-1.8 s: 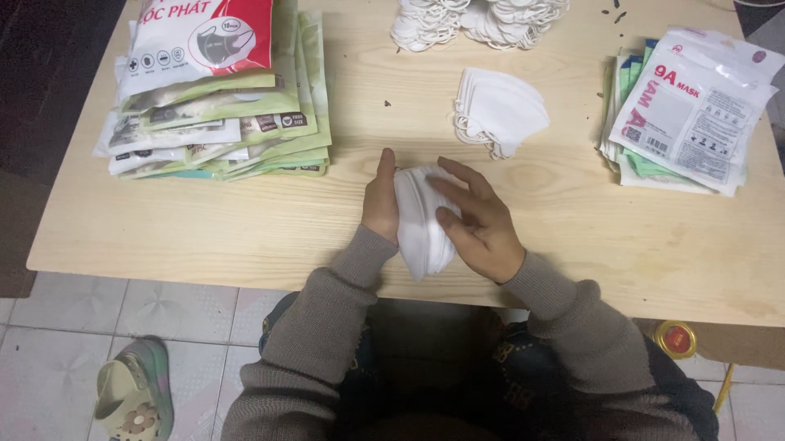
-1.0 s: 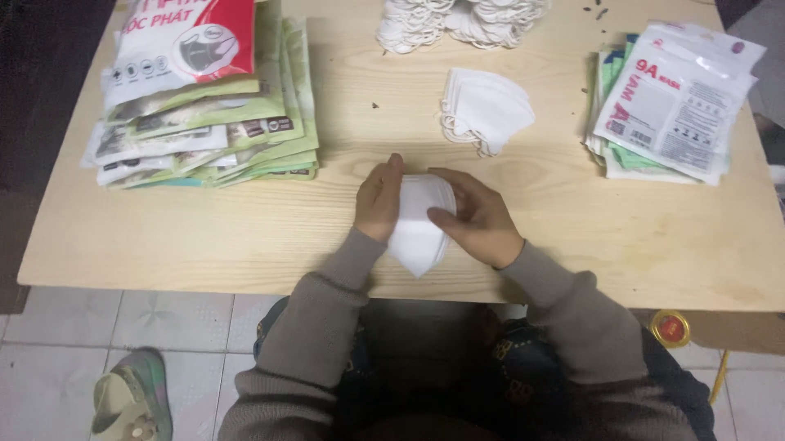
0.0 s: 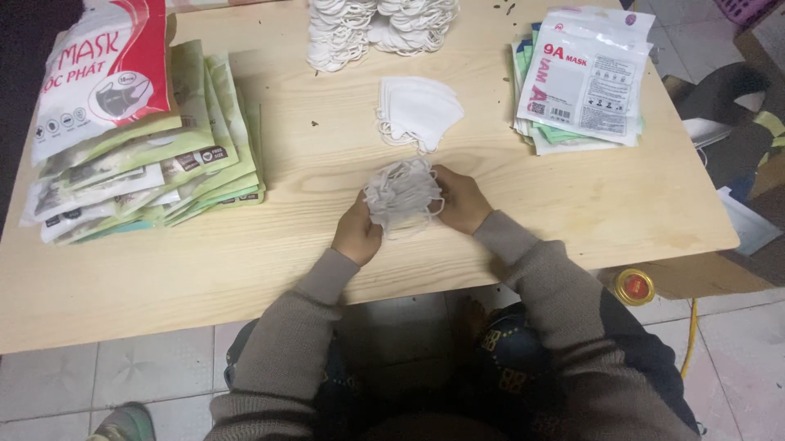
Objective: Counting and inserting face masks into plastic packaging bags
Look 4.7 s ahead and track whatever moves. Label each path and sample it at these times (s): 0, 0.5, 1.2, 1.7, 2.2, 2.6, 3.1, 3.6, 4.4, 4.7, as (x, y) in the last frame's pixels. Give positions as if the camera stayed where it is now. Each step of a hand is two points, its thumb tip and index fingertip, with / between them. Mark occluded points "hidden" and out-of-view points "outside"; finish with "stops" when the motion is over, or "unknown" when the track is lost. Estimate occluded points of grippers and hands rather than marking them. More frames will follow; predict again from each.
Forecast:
stack of white face masks: (402, 194) (327, 164) (305, 168) (389, 201) (481, 153) (482, 158) (419, 192) (399, 209) (390, 227) (379, 217)
white 9A mask bag with red lettering: (584, 76) (585, 74) (410, 197) (386, 229) (382, 204) (342, 238) (330, 245) (317, 244) (321, 240) (340, 227)
left hand: (374, 218)/(374, 184) (335, 191)/(331, 170) (320, 204)/(320, 187) (374, 229)/(381, 212) (407, 232)/(386, 199) (364, 254)/(349, 225) (393, 247)/(367, 224) (363, 241)/(358, 243) (364, 241)/(361, 244) (383, 244)/(379, 246)
right hand: (415, 197)/(414, 178) (525, 135)/(527, 124) (376, 198)/(372, 168) (453, 162)/(402, 164) (485, 162)/(486, 135) (477, 168)/(479, 135) (419, 200)/(416, 166) (407, 213)/(402, 189) (380, 232)/(387, 202) (378, 237)/(376, 209)

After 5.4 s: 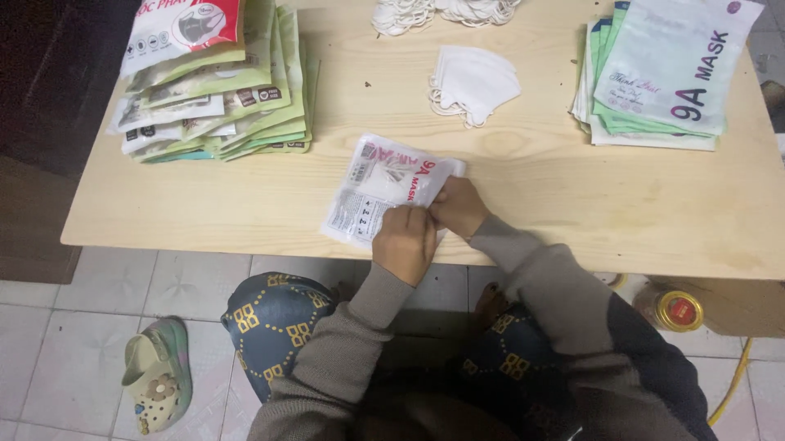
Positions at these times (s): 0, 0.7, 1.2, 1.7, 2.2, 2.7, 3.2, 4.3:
white 9A mask bag with red lettering: (390, 194) (395, 202) (388, 199) (388, 199) (365, 196) (258, 240) (199, 224) (220, 201)
stack of white face masks: (473, 83) (473, 83) (473, 83) (473, 83) (473, 83) (473, 83) (473, 83) (459, 93)
left hand: (429, 218)/(423, 219) (427, 276)/(420, 229) (419, 267)/(422, 236) (417, 266)/(423, 234) (339, 235)/(357, 214) (159, 233)/(140, 227) (146, 249)/(93, 245) (394, 121)/(398, 114)
right hand: (413, 210)/(419, 196) (458, 188)/(450, 180) (440, 197)/(436, 198) (419, 211)/(432, 219) (452, 176)/(447, 145) (309, 256)/(318, 239) (220, 244)/(237, 232) (438, 83)/(469, 63)

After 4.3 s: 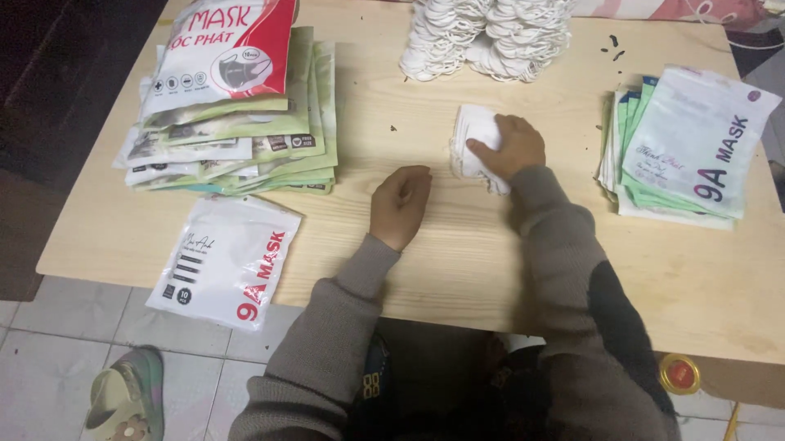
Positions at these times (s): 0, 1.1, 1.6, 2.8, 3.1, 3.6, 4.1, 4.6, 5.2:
stack of white face masks: (483, 145) (474, 219) (473, 222) (428, 200) (420, 195) (443, 210) (414, 193) (406, 188) (444, 209)
left hand: (427, 177)/(428, 168) (450, 211)/(459, 197) (441, 194)/(454, 189) (392, 174)/(402, 162) (394, 173)/(405, 164) (420, 183)/(431, 174) (387, 171)/(398, 158) (382, 170)/(390, 156) (417, 182)/(426, 172)
right hand: (467, 136)/(496, 117) (479, 217)/(477, 201) (479, 211)/(475, 201) (489, 191)/(503, 162) (514, 170)/(527, 153) (446, 208)/(457, 182) (492, 187)/(511, 152) (528, 156)/(538, 147) (459, 190)/(464, 181)

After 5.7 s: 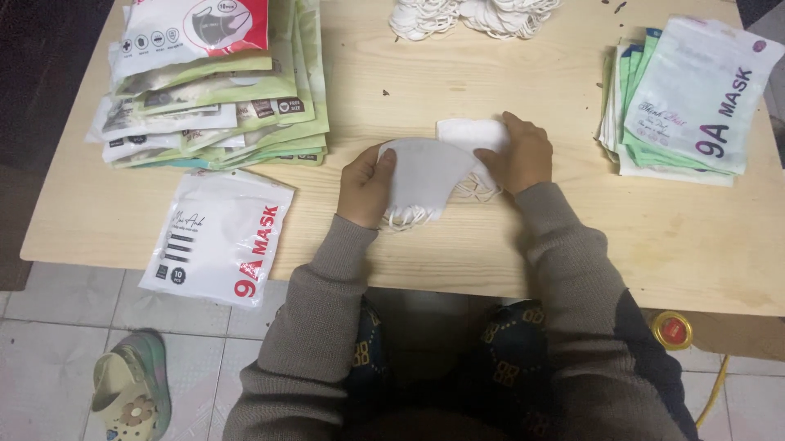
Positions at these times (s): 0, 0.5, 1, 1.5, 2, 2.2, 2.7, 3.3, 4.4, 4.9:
stack of white face masks: (421, 179) (401, 165) (403, 164) (439, 174) (435, 178) (422, 177) (433, 183) (401, 168) (424, 181) (403, 164)
left hand: (389, 152)/(397, 142) (368, 142)/(375, 131) (367, 144)/(374, 131) (390, 149)/(402, 145) (402, 153)/(409, 144) (393, 151)/(400, 142) (405, 157)/(408, 145) (368, 150)/(370, 132) (398, 153)/(400, 138) (374, 146)/(375, 128)
right hand: (479, 153)/(504, 115) (511, 122)/(517, 113) (532, 116)/(536, 110) (490, 135)/(492, 131) (466, 147)/(470, 141) (508, 125)/(510, 121) (459, 156)/(460, 148) (490, 155)/(508, 115) (457, 147)/(454, 142) (491, 147)/(507, 117)

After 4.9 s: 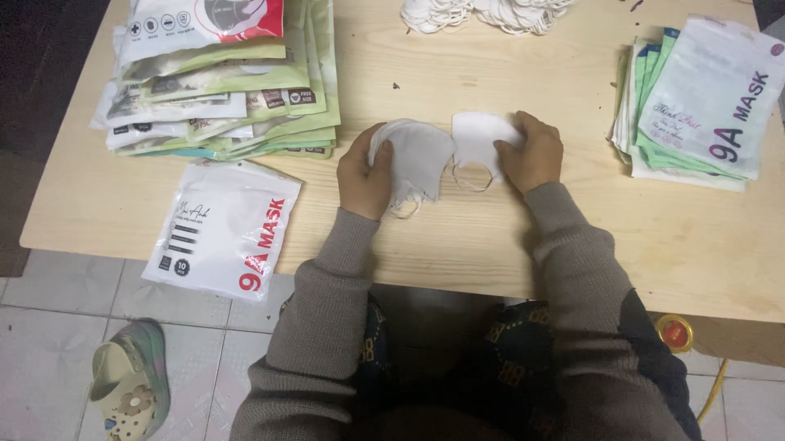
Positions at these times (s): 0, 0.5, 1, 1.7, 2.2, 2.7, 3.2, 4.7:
stack of white face masks: (412, 160) (417, 163) (428, 170) (452, 175) (464, 183) (452, 176) (453, 165) (428, 213)
left hand: (383, 142)/(385, 123) (383, 140)/(386, 125) (391, 145)/(375, 124) (400, 128)/(423, 124) (399, 130)/(407, 132) (436, 168)/(431, 149) (426, 139)/(410, 125) (384, 132)/(405, 164)
right hand: (500, 146)/(518, 116) (492, 138)/(506, 133) (483, 161)/(473, 129) (455, 198)/(468, 152) (467, 186)/(474, 166) (522, 150)/(514, 129) (462, 173)/(475, 150) (437, 231)/(434, 201)

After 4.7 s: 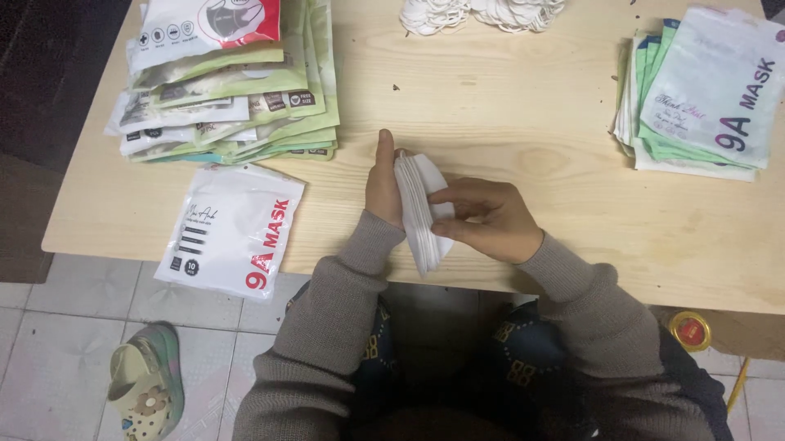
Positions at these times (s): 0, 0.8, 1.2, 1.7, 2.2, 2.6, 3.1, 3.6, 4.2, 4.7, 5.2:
stack of white face masks: (423, 211) (425, 207) (424, 208) (426, 208) (428, 209) (427, 209) (427, 207) (428, 207) (435, 207) (459, 162) (453, 170)
left hand: (379, 134)/(401, 164) (384, 131)/(412, 148) (382, 133)/(409, 154) (383, 132)/(408, 146) (386, 133)/(414, 149) (385, 133)/(418, 154) (386, 132)/(416, 151) (387, 132)/(418, 152) (403, 138)/(414, 144) (487, 181)/(473, 144) (447, 187)/(440, 174)
right hand: (431, 227)/(427, 198) (429, 227)/(426, 197) (447, 204)/(432, 185) (436, 215)/(430, 189) (429, 216)/(426, 190) (447, 199)/(435, 176) (437, 215)/(431, 193) (430, 216)/(426, 189) (442, 201)/(447, 154) (492, 166)/(503, 139) (630, 134)/(649, 113)

